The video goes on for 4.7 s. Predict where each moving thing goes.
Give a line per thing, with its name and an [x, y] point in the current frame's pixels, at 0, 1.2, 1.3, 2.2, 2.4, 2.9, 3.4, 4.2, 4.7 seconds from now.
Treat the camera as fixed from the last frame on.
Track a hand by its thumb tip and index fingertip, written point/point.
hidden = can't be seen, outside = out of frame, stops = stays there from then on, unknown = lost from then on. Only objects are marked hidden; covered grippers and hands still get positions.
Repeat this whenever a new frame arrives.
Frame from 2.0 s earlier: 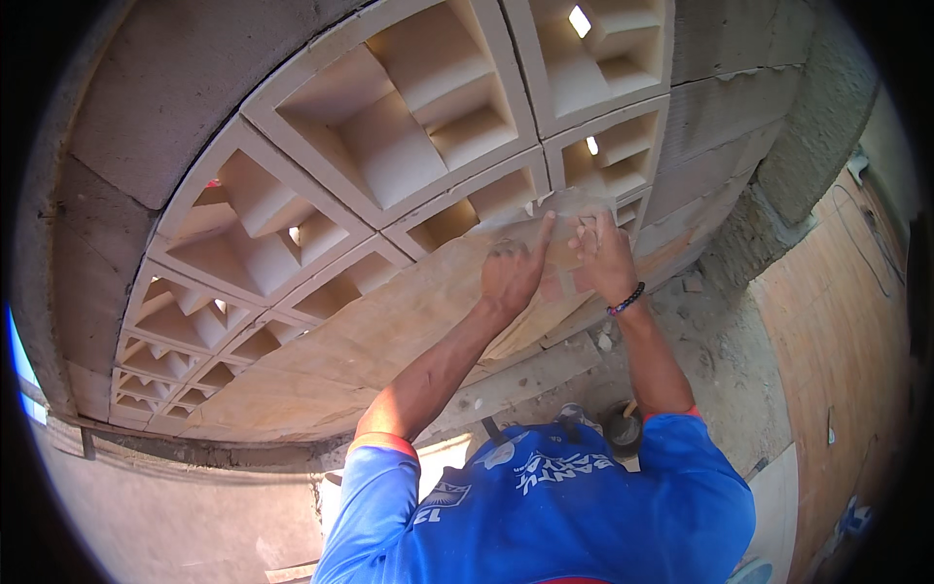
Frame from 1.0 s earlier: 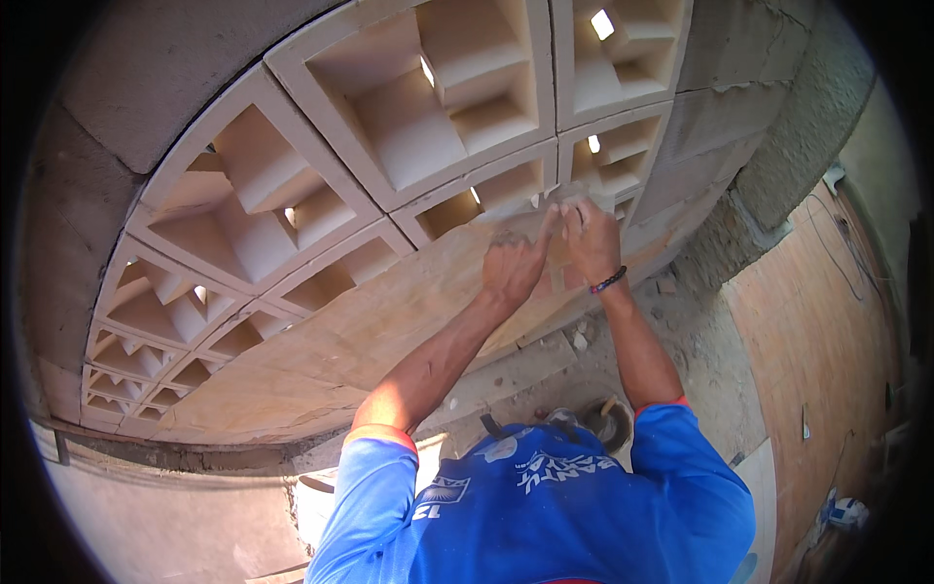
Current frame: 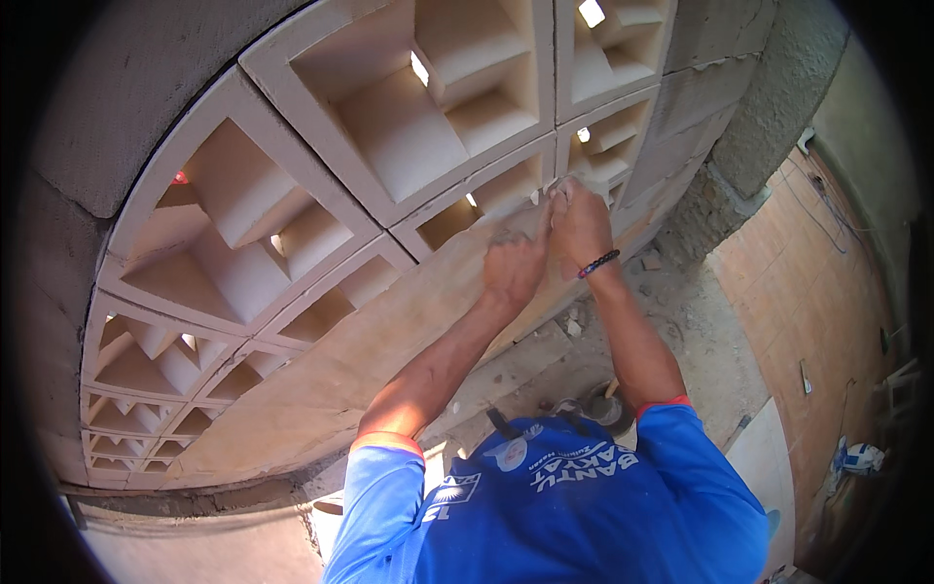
large brown paper sheet: [401, 324] [407, 318] [408, 322] [408, 329] [396, 331] [396, 331] [396, 331] [281, 418] [281, 418]
left hand: [526, 250]/[547, 200] [529, 254]/[548, 204] [530, 254]/[550, 204] [528, 248]/[547, 202] [544, 270]/[545, 223] [471, 361]/[442, 345] [362, 436]/[378, 414] [275, 392]/[271, 390] [275, 387]/[274, 389]
right hand: [554, 194]/[563, 200] [563, 202]/[557, 209] [564, 201]/[557, 210] [565, 205]/[562, 212] [574, 217]/[570, 223] [478, 378]/[474, 373] [377, 446]/[387, 441] [270, 403]/[276, 406] [271, 398]/[275, 392]

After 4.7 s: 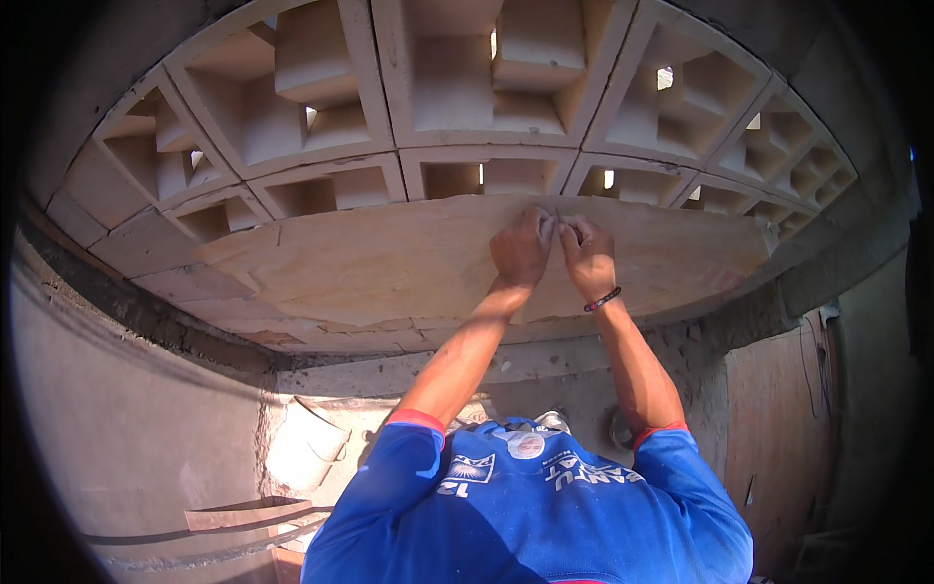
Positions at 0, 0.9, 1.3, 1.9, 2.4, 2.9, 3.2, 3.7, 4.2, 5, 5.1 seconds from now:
large brown paper sheet: [470, 263] [468, 262] [470, 264] [436, 265] [453, 252] [453, 252] [453, 252] [445, 286] [433, 281] [473, 287] [477, 287]
left hand: [551, 221]/[543, 222] [550, 221]/[543, 223] [553, 222]/[546, 223] [556, 225]/[550, 224] [515, 316]/[510, 308] [429, 371]/[426, 374] [388, 324]/[375, 322] [379, 310]/[367, 308] [365, 313]/[362, 311] [401, 320]/[409, 317] [410, 320]/[419, 318]
right hand: [565, 225]/[564, 224] [557, 217]/[556, 223] [560, 223]/[562, 236] [567, 212]/[564, 227] [590, 214]/[578, 223] [543, 352]/[543, 356] [522, 340]/[523, 329] [517, 313]/[516, 309] [493, 307]/[486, 307] [499, 306]/[499, 302] [500, 305]/[500, 302]

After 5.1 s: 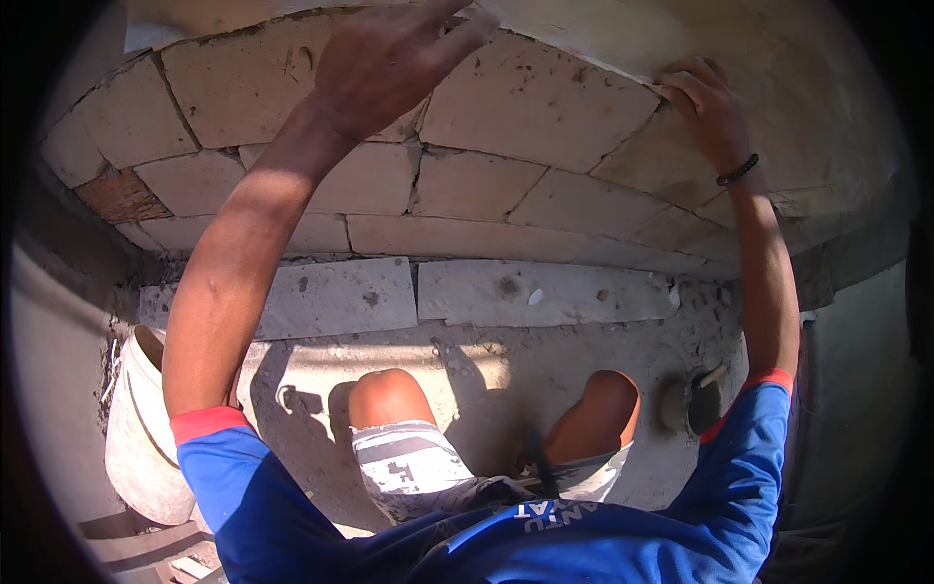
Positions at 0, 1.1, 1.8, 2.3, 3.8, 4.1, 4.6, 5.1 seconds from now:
large brown paper sheet: [642, 20] [603, 1] outside outside outside outside outside outside
left hand: [443, 44]/[491, 21] [593, 48]/[596, 46] [586, 40]/[596, 38] [605, 46]/[620, 41] [657, 101]/[668, 93] [668, 92]/[658, 87] [670, 91]/[654, 83] [668, 95]/[648, 84]
right hand: [669, 88]/[669, 80] [682, 133]/[696, 108] [706, 105]/[704, 103] [702, 95]/[704, 96] [751, 155]/[747, 153] [751, 151]/[747, 150] [740, 155]/[736, 151] [734, 131]/[736, 132]

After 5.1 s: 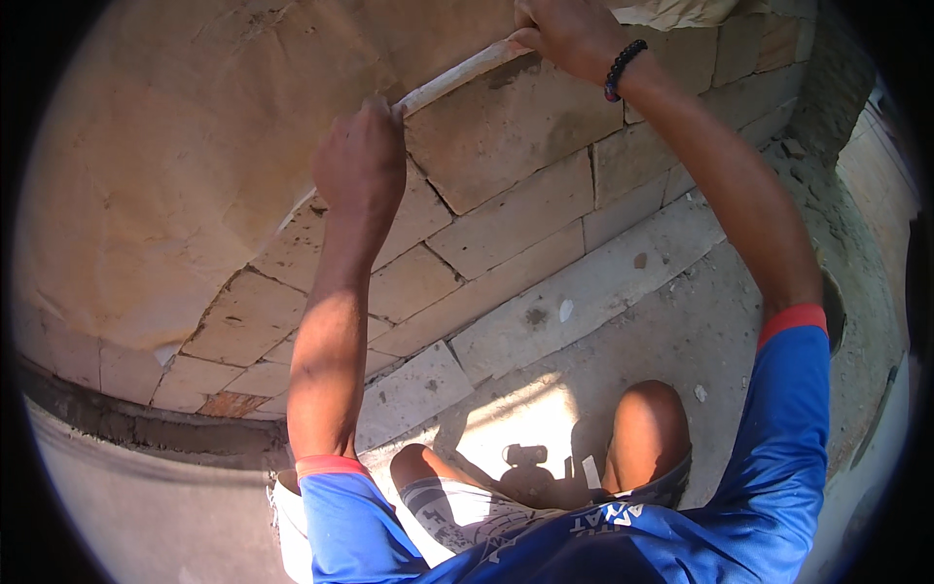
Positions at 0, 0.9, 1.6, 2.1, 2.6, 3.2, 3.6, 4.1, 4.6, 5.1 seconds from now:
large brown paper sheet: [255, 44] [251, 61] [279, 24] outside outside [285, 34] [136, 266] stops
left hand: [402, 112]/[381, 128] [413, 107]/[387, 120] [416, 114]/[391, 120] [430, 126]/[416, 111] [439, 114]/[454, 64] [477, 118]/[474, 71] [463, 296]/[455, 288] [239, 348]/[252, 348] [233, 343]/[241, 341] [295, 398]/[305, 398]
right hand: [521, 28]/[533, 22] [485, 66]/[507, 57] [505, 70]/[513, 53] [689, 17]/[698, 8] outside [712, 9]/outside [703, 52]/[718, 41] [677, 224]/[671, 198] [686, 319]/[688, 303] [662, 389]/[661, 378]

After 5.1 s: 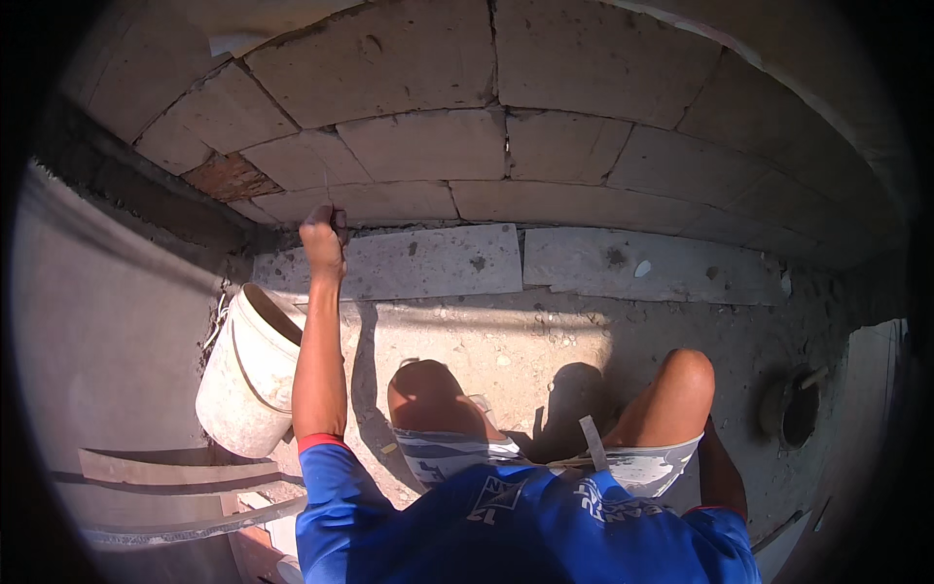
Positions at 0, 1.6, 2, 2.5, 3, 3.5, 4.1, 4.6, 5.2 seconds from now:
left hand: [327, 207]/[339, 211] [393, 582]/outside [376, 515]/[365, 515] [406, 436]/[402, 428] [396, 361]/[392, 349] [412, 359]/[408, 350] [419, 386]/[418, 379] [323, 197]/[243, 170] [609, 188]/[616, 134]
right hand: [672, 381]/[673, 371] [579, 246]/[570, 233] [569, 286]/[577, 279] [570, 279]/[581, 269] [579, 271]/[594, 270] [564, 253]/[576, 249] [561, 262]/[563, 259] [556, 266]/[558, 262] [573, 277]/[573, 272]

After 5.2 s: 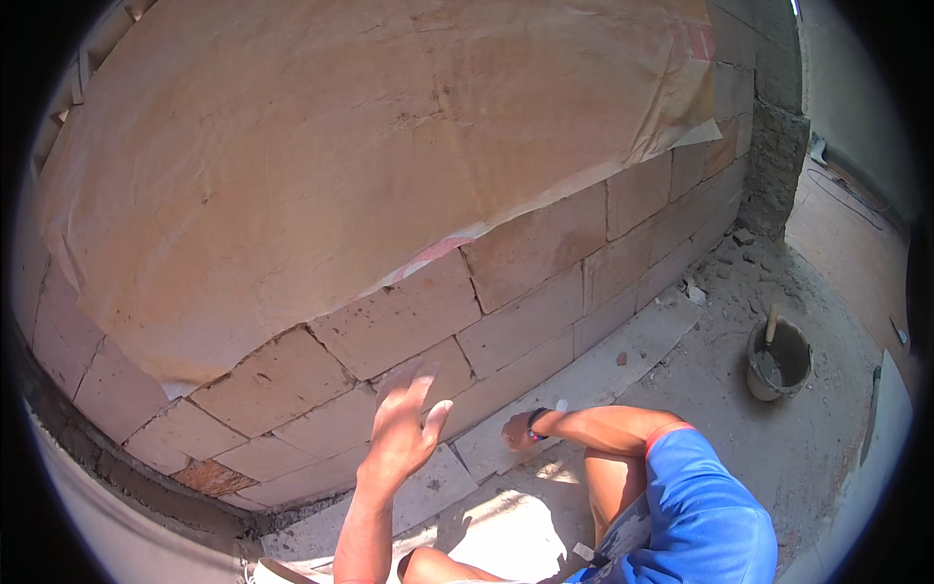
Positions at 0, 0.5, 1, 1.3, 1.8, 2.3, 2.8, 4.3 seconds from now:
large brown paper sheet: [387, 124] [387, 124] [387, 124] [387, 124] [387, 124] [387, 124] [387, 124] [357, 74]
left hand: [438, 406]/[424, 369] [423, 301]/[390, 258] [420, 303]/[399, 261] [425, 302]/[400, 260] [431, 315]/[411, 269] [526, 457]/[523, 430] [484, 453]/[473, 427] [470, 533]/[470, 531]
right hand: [513, 451]/[513, 446] [541, 438]/[545, 433] [538, 449]/[535, 443] [542, 449]/[539, 441] [549, 444]/[541, 435] [550, 438]/[543, 431] [556, 434]/[554, 429] [357, 320]/[368, 302]

